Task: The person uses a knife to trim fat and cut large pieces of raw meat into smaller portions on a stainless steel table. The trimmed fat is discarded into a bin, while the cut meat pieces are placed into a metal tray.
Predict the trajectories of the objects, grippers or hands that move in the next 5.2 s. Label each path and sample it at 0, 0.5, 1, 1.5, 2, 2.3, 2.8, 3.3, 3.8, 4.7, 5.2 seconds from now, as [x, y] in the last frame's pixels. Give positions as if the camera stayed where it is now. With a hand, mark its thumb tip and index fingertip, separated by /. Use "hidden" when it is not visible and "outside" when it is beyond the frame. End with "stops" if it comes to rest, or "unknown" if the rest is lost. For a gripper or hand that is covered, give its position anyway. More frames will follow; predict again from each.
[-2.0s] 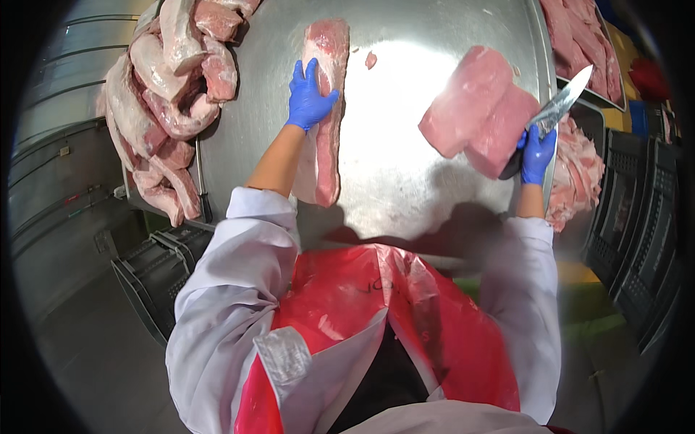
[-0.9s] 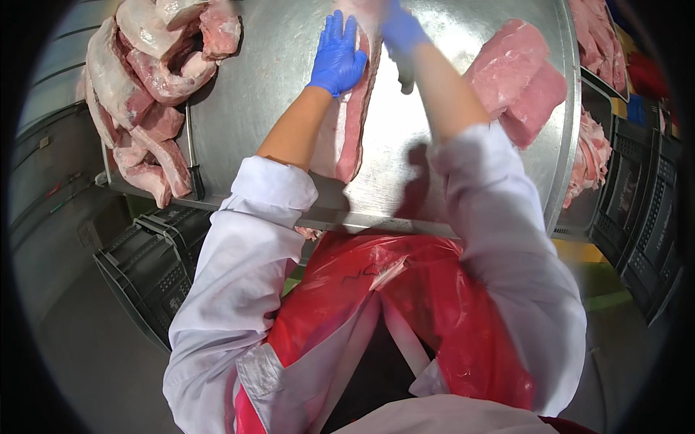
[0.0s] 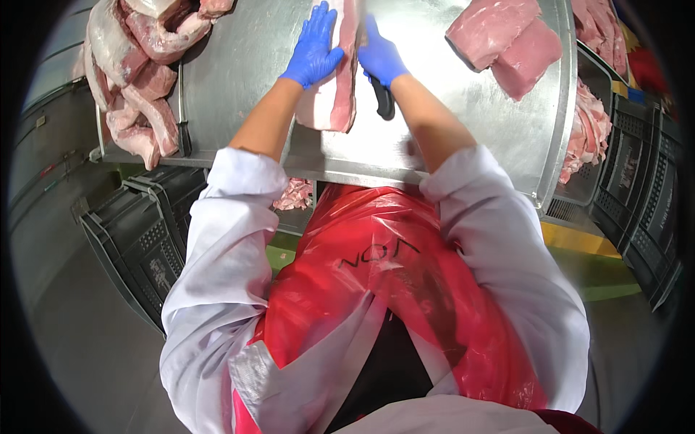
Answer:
large knife with black handle: [367, 46] [357, 168] [488, 172] [484, 70] [328, 79] [316, 127] [305, 200] [412, 104] [383, 47] [403, 81] [395, 74]
long pork loin: [335, 54] [334, 61] [332, 34] [328, 69] [322, 57] [295, 68] [279, 97] [279, 81] [348, 41] [378, 58] [364, 52]
long strip of pork: hidden hidden hidden [353, 14] [291, 41] [253, 107] [116, 234] hidden hidden hidden hidden
left hand: [347, 47]/[335, 8] [338, 37]/[326, 6] [317, 19]/[321, 13] [336, 20]/[333, 9] outside [206, 1]/outside [71, 270]/[60, 229] [264, 115]/[244, 93] [360, 45]/[340, 16] [386, 43]/[368, 16] [365, 43]/[348, 15]
right hand: [362, 52]/[373, 19] [365, 176]/[368, 137] [482, 195]/[504, 153] [483, 93]/[493, 53] [329, 88]/[314, 61] [328, 143]/[313, 110] [323, 206]/[292, 179] [419, 133]/[425, 86] [389, 64]/[399, 27] [408, 103]/[416, 64] [400, 97]/[412, 57]

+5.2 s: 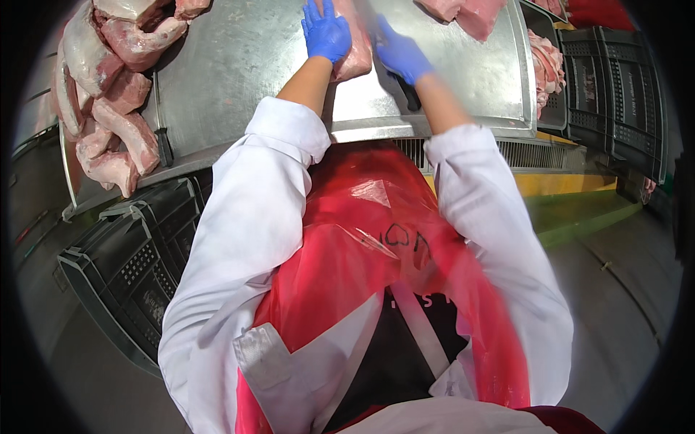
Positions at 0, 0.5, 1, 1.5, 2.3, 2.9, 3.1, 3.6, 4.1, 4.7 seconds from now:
large knife with black handle: [378, 35] [401, 119] [398, 116] [486, 79] [316, 89] [181, 113] [199, 176] [325, 2] [385, 100] [483, 118]
long pork loin: [346, 22] [321, 10] [299, 8] [292, 5] [292, 5] [292, 5] [292, 5] [292, 5] [292, 5] [295, 0]
honing steel with black handle: [159, 117] [159, 117] [159, 117] [159, 117] [187, 119] [229, 172] [191, 146] [292, 85] [281, 113] [203, 66]
small pork scrap: hidden [354, 39] [354, 39] [254, 127] hidden hidden hidden hidden hidden hidden
left hand: [344, 17]/outside [325, 12]/outside [302, 20]/[280, 4] [263, 139]/[265, 129] [205, 136]/[203, 137] [259, 197]/[263, 197] [232, 187]/[243, 186] [242, 162]/[231, 162] [279, 121]/[275, 116] [305, 9]/outside
right hand: [387, 53]/[390, 19] [412, 139]/[412, 102] [420, 134]/[408, 100] [495, 105]/[494, 71] [343, 111]/[323, 76] [206, 119]/[183, 97] [233, 156]/[205, 138] [366, 64]/[366, 61] [401, 115]/[401, 126] [486, 139]/[479, 140]

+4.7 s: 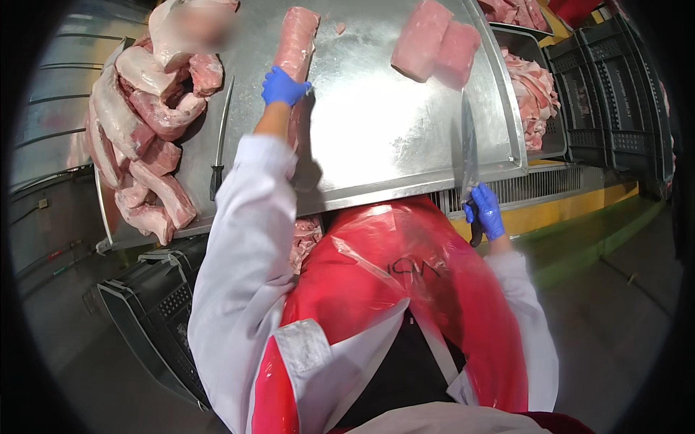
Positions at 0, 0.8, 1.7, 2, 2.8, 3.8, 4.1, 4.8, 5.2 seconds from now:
large knife with black handle: [470, 168] [479, 121] [486, 132] [463, 102] [405, 106] [366, 122] [366, 122] [355, 95] [415, 91]
long pork loin: [291, 78] [320, 111] [338, 123] [334, 114] [323, 134] [324, 142] [322, 139] stops
thin fatty pork trimming: hidden hidden hidden hidden [365, 75] [377, 57] [393, 49] [410, 60] [250, 274]
left hand: [302, 84]/[273, 74] [335, 103]/[314, 74] [387, 84]/[375, 76] [389, 78]/[381, 76] [365, 74]/[357, 75] [377, 59]/[373, 57] [399, 50]/[393, 51] [375, 64]/[369, 59] [249, 270]/[246, 270]
right hand: [474, 188]/[468, 190] [487, 140]/[481, 142] [490, 149]/[486, 152] [468, 119]/[461, 121] [414, 117]/[400, 88] [381, 142]/[376, 131] [362, 129]/[368, 132] [382, 132]/[369, 108] [421, 110]/[419, 85]

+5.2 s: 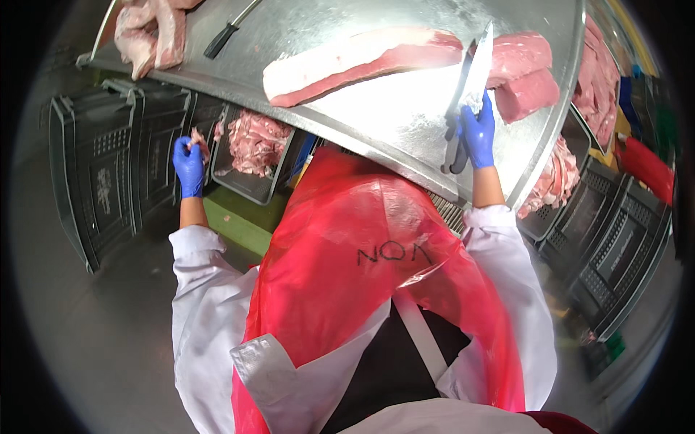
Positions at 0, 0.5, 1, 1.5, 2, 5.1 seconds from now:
large knife with black handle: [474, 92] [487, 101] [473, 66] [446, 60] [423, 82] [246, 92]
long pork loin: [364, 61] [364, 56] [374, 56] [380, 53] [374, 53] [358, 39]
left hand: [200, 139]/[197, 137] [455, 47]/[452, 35] [443, 42]/[433, 39] [458, 31]/[448, 31] [463, 14]/[450, 17] unknown
right hand: [465, 110]/[480, 91] [478, 115]/[495, 99] [464, 75]/[481, 57] [445, 66]/[452, 40] [425, 88]/[427, 62] [261, 106]/[255, 65]

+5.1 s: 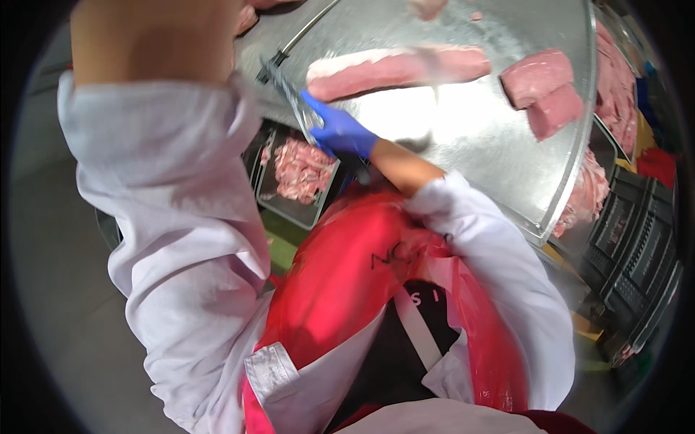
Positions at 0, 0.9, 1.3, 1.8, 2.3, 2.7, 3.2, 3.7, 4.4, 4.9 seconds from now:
large knife with black handle: [304, 114] [459, 143] [482, 167] [490, 108] [653, 191] [600, 177] [493, 69] [479, 81] [443, 88] [436, 74]
long pork loin: [397, 67] [397, 67] [397, 67] [397, 67] [404, 66] [419, 77] [413, 79] [414, 77] [410, 73] [410, 72]
pink fatty pork trimming: [428, 9] [517, 125] [517, 125] [490, 134] [617, 217] hidden hidden hidden hidden hidden
small sliver of pork: hidden [430, 139] [389, 114] [281, 150] hidden hidden hidden hidden hidden hidden
right hand: [319, 128]/[312, 90] [473, 158]/[463, 130] [497, 182]/[487, 155] [495, 126]/[501, 100] [640, 202]/[655, 191] [587, 188]/[606, 178] [490, 82]/[504, 66] [480, 90]/[489, 68] [444, 82]/[459, 70] [429, 82]/[449, 65]

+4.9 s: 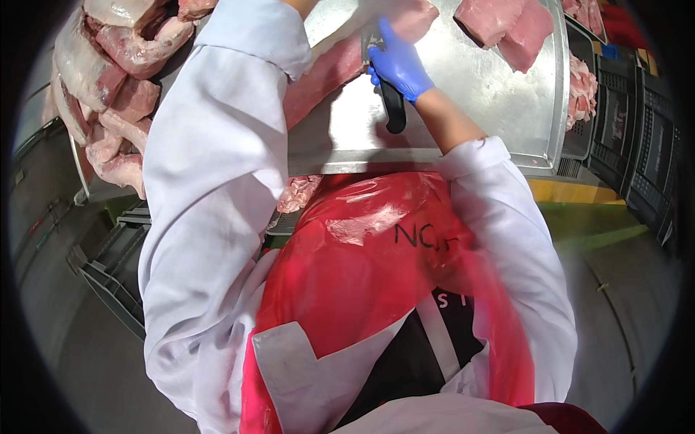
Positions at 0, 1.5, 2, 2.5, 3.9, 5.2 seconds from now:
large knife with black handle: [375, 52] [334, 102] [303, 98] [284, 174] [373, 81] [312, 153]
long pork loin: [342, 60] [320, 76] [305, 98] [276, 155] [315, 85] [302, 102]
strip of white pork fat: hidden hidden [316, 68] [268, 131] hidden hidden
short strip of pork: hidden hidden hidden hidden [262, 135] [235, 165]
left hand: outside [378, 12]/[373, 1] [411, 26]/[399, 22] [399, 15]/[361, 24] [296, 91]/[285, 86] [221, 176]/[219, 177]
right hand: [372, 67]/[382, 32] [333, 115]/[331, 92] [311, 113]/[306, 83] [296, 180]/[271, 154] [380, 107]/[375, 65] [324, 165]/[303, 130]

